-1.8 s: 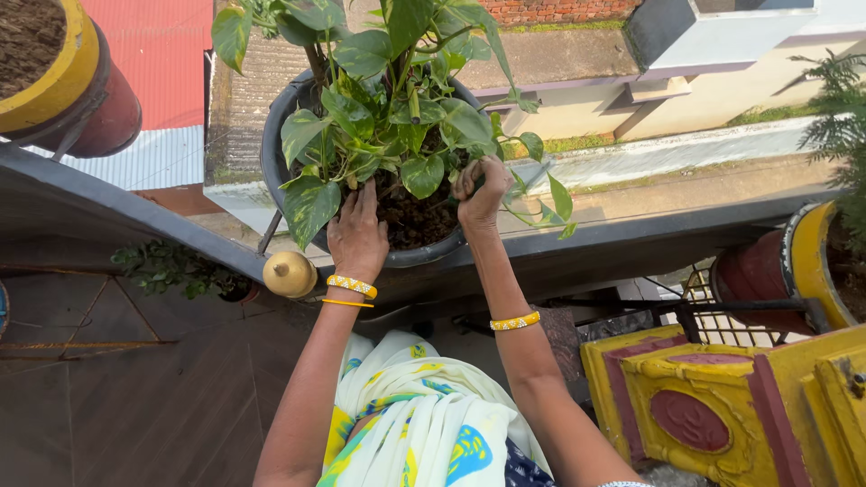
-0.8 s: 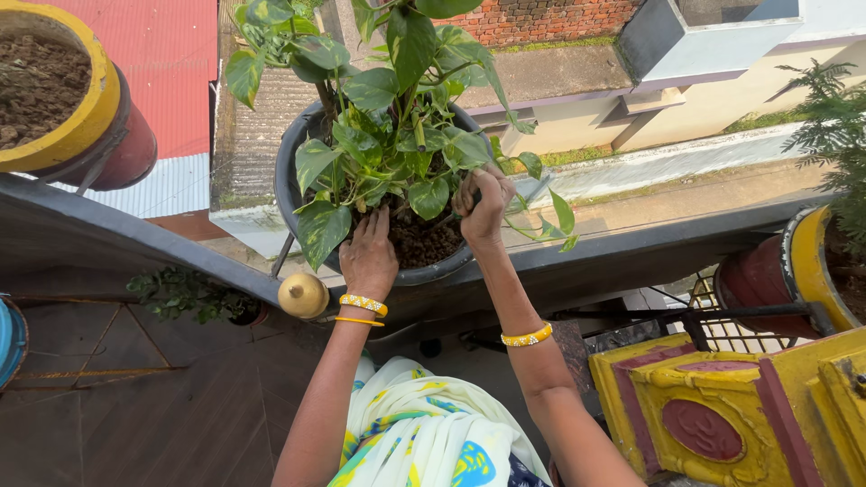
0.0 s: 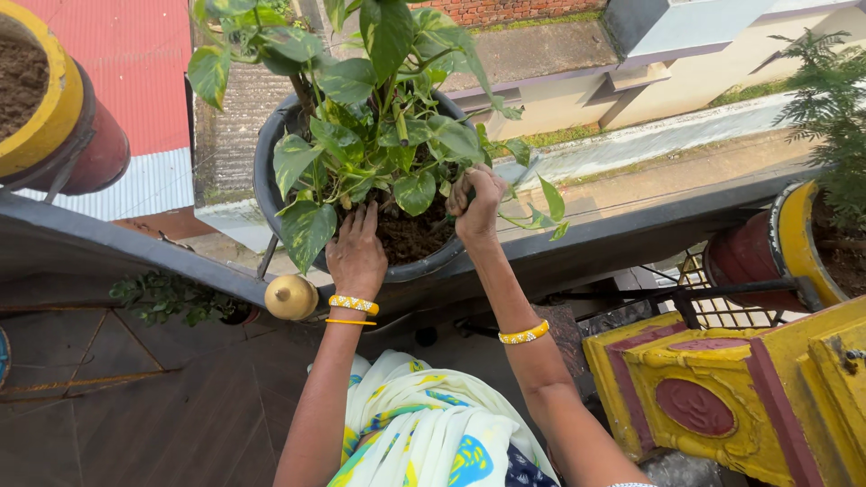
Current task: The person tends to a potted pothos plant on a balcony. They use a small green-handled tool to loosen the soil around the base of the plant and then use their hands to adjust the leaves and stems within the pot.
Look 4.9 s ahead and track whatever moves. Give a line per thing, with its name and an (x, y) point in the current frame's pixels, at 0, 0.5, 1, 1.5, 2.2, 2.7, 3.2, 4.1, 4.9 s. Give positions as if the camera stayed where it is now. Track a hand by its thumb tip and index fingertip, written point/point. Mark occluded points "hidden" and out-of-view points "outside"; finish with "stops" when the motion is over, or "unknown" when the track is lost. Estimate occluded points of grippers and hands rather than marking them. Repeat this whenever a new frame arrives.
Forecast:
small green-handled digging tool: (460, 207) (464, 194) (461, 200) (461, 202) (465, 214) (455, 232) (440, 232) (411, 227) (419, 233)
right hand: (473, 169)/(475, 189) (477, 163)/(475, 185) (472, 164)/(475, 188) (469, 162)/(472, 181) (480, 185)/(484, 209) (469, 216)/(469, 236) (424, 223)/(425, 238) (401, 209)/(403, 220) (407, 222)/(417, 235)

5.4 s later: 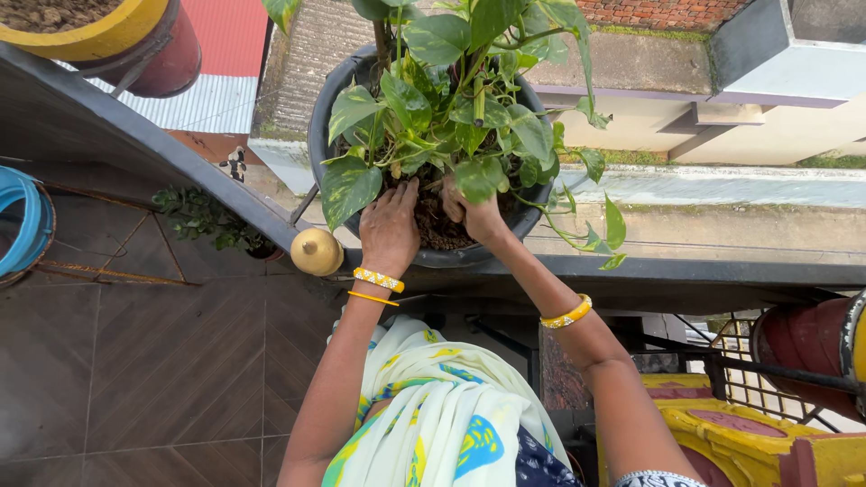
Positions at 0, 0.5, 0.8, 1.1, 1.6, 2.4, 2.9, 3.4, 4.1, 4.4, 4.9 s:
small green-handled digging tool: (486, 209) (499, 201) (475, 200) (454, 199) (449, 195) (439, 201) (465, 190) (480, 198) (487, 204) (474, 210) (498, 192)
right hand: (449, 189)/(458, 206) (469, 195)/(475, 209) (438, 190)/(447, 202) (436, 188)/(439, 199) (434, 194)/(440, 205) (425, 199)/(431, 209) (444, 196)/(451, 209) (452, 201)/(457, 214) (464, 199)/(474, 219) (456, 204)/(463, 222) (482, 187)/(485, 203)

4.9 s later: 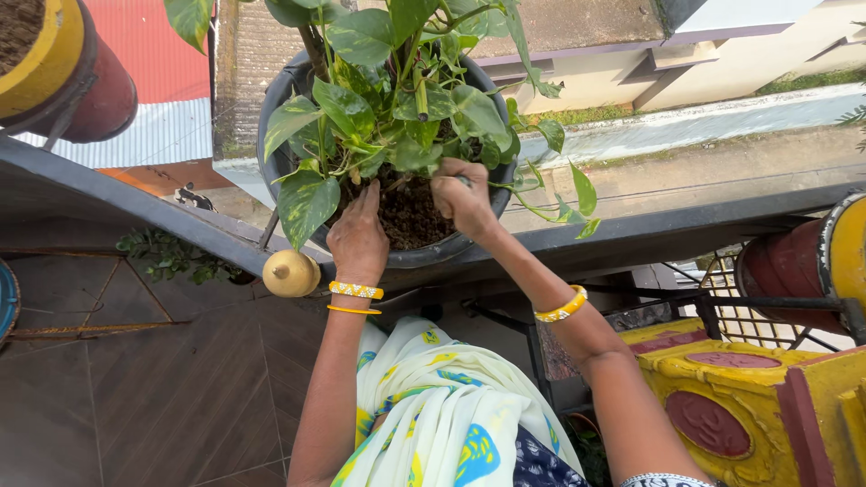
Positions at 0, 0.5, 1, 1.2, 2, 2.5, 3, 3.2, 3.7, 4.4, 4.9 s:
small green-handled digging tool: (457, 183) (480, 196) (500, 176) (478, 179) (458, 198) (443, 204) (448, 208) (443, 208) (458, 213) (453, 225) (481, 215)
left hand: (372, 217)/(371, 180) (372, 216)/(371, 179) (370, 216)/(372, 179) (371, 215)/(373, 178) (370, 216)/(371, 182) (371, 216)/(367, 178) (382, 213)/(378, 206) (388, 220)/(389, 207) (378, 212)/(378, 196) (375, 220)/(378, 207) (373, 220)/(375, 205)
right hand: (441, 180)/(446, 196) (492, 171)/(497, 191) (493, 161)/(495, 179) (473, 158)/(473, 174) (451, 188)/(455, 203) (443, 192)/(446, 211) (445, 185)/(452, 206) (461, 180)/(462, 200) (481, 189)/(481, 205) (469, 197)/(468, 216) (484, 205)/(488, 223)

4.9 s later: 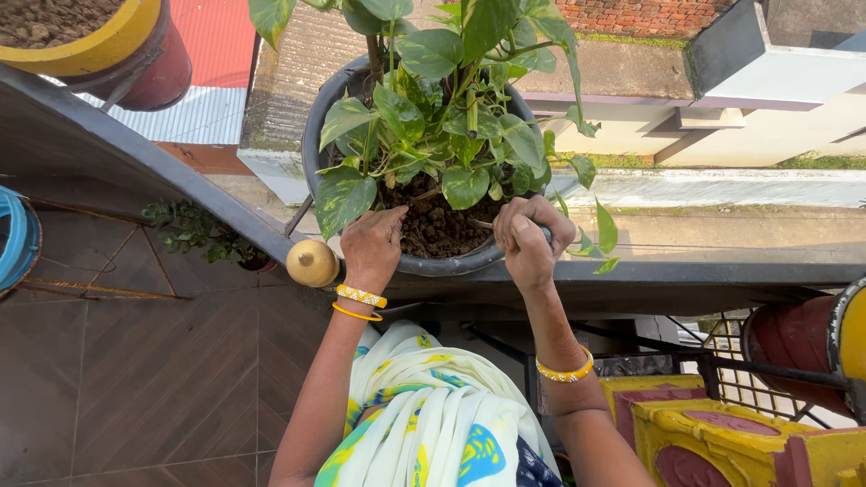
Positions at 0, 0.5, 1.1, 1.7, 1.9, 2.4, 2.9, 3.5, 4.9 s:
small green-handled digging tool: (509, 230) (464, 248) (325, 155) (342, 117) (344, 108) (344, 138) (342, 175) (374, 173) (337, 141)
left hand: (399, 223)/(404, 210) (400, 230)/(406, 209) (338, 235)/(323, 192) (339, 229)/(333, 193) (335, 225)/(331, 193) (326, 229)/(329, 191) (355, 143)/(345, 94) (389, 123)/(384, 73) (389, 115)/(383, 82)
right hand: (514, 221)/(514, 239) (486, 258)/(487, 269) (313, 125)/(321, 149) (345, 80)/(345, 105) (336, 72)/(338, 96) (337, 109)/(336, 134) (376, 162)/(357, 177) (379, 154)/(365, 156) (367, 144)/(357, 137)

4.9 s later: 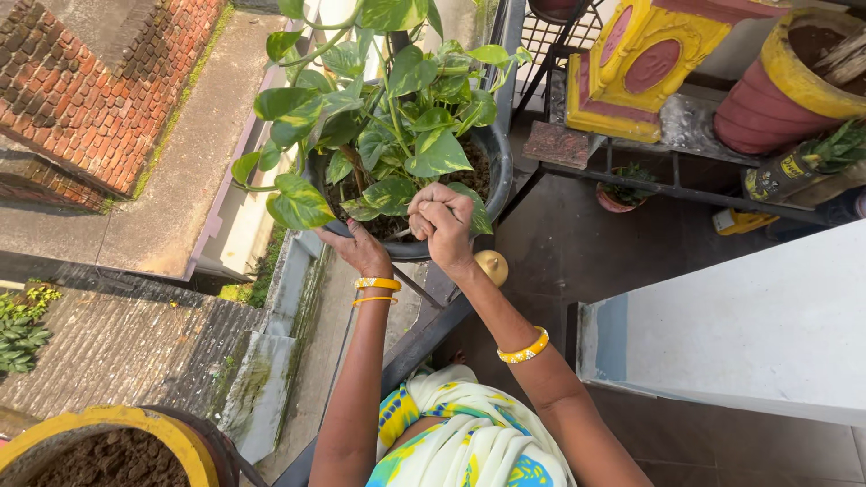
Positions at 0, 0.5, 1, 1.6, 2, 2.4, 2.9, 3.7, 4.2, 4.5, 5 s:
small green-handled digging tool: (414, 229) (421, 223) (412, 200) (407, 195) (389, 208) (402, 202) (397, 208) (386, 197) (385, 189) (379, 191) (375, 195)
left hand: (351, 216)/(312, 217) (350, 220)/(330, 211) (337, 208)/(333, 214) (340, 228)/(339, 230) (340, 224)/(338, 229) (341, 226)/(342, 225) (339, 227)/(340, 230) (343, 220)/(345, 235) (341, 218)/(331, 218) stops
right hand: (427, 201)/(417, 209) (424, 207)/(415, 212) (406, 192)/(397, 199) (395, 192)/(387, 202) (378, 210)/(373, 219) (391, 199)/(384, 208) (384, 205)/(377, 213) (380, 191)/(371, 198) (384, 192)/(377, 199) (384, 186)/(375, 193) (367, 194)/(361, 203)

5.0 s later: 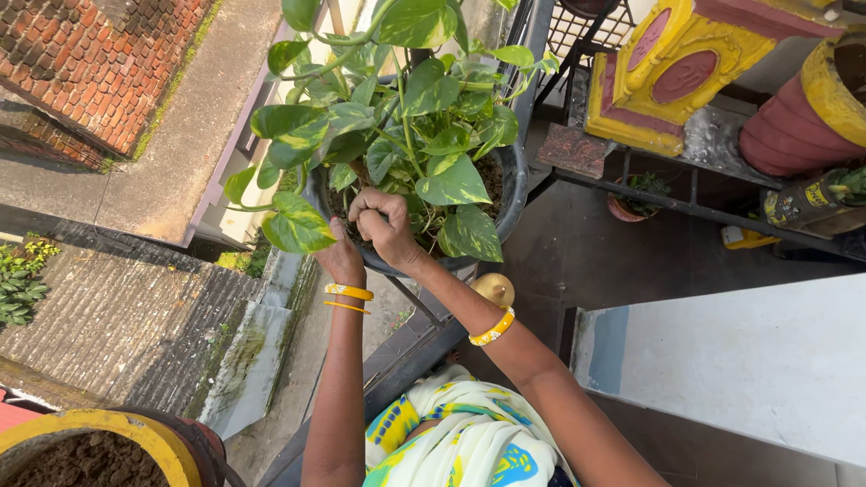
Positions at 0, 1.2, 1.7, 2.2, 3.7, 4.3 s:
small green-handled digging tool: (374, 216) (370, 222) (375, 220) (373, 211) (389, 228) (408, 234)
right hand: (365, 214)/(358, 224) (362, 216)/(351, 224) (367, 208)/(356, 215) (369, 208)/(360, 215) (382, 228)/(376, 237) (397, 222)/(388, 231)

